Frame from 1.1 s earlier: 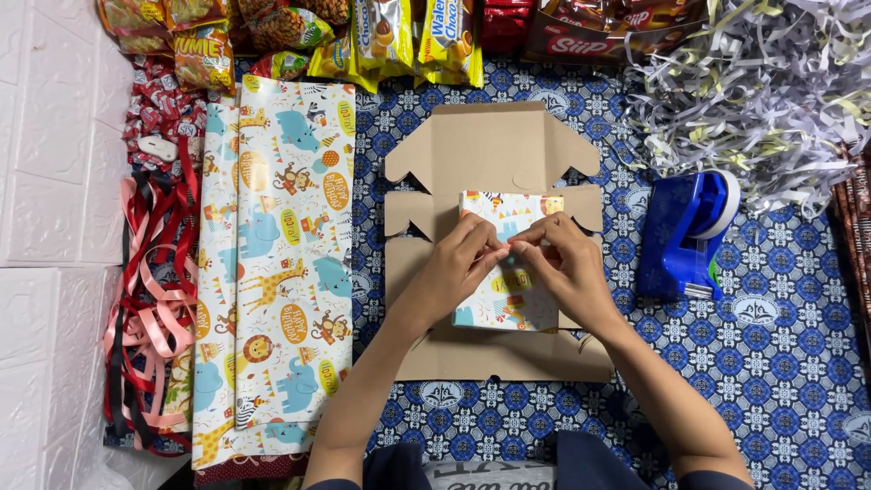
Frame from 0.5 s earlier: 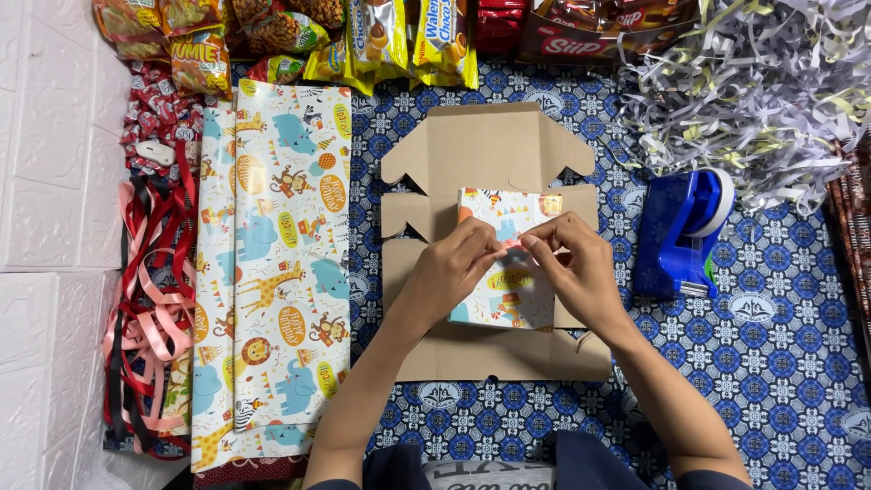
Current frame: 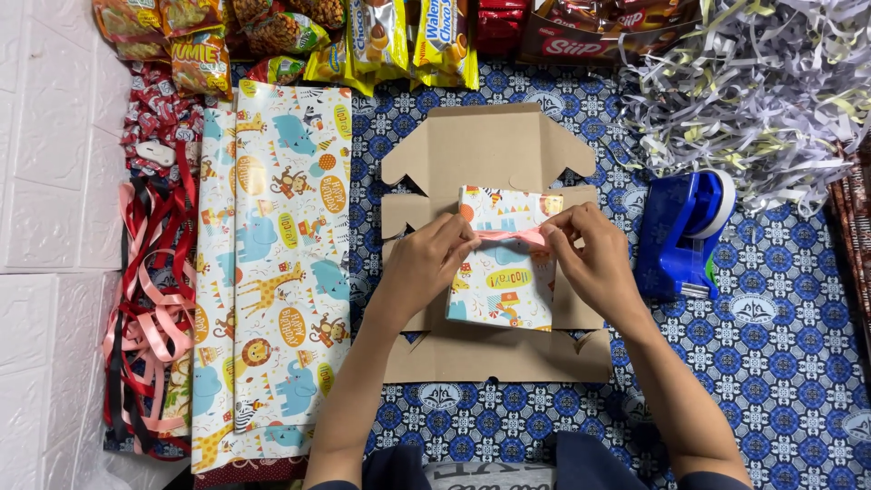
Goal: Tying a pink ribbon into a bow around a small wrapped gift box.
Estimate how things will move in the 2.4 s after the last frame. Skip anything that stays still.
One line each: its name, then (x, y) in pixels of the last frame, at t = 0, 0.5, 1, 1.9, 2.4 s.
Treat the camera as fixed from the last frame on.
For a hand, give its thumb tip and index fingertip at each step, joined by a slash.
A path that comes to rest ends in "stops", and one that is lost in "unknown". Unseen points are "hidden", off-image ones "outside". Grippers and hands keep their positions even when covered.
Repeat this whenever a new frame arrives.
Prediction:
small gift box wrapped in animal-print paper: (505, 259) (505, 259) (505, 259) (494, 243) (497, 233)
pink ribbon bow: (512, 235) (510, 235) (509, 239) (495, 230) (496, 257)
left hand: (475, 242)/(468, 243) (469, 242)/(465, 239) (480, 264)/(487, 252) (457, 229)/(441, 197) (446, 247)/(432, 188)
right hand: (552, 227)/(550, 232) (552, 225)/(553, 233) (544, 264)/(540, 245) (548, 246)/(546, 220) (535, 250)/(556, 211)

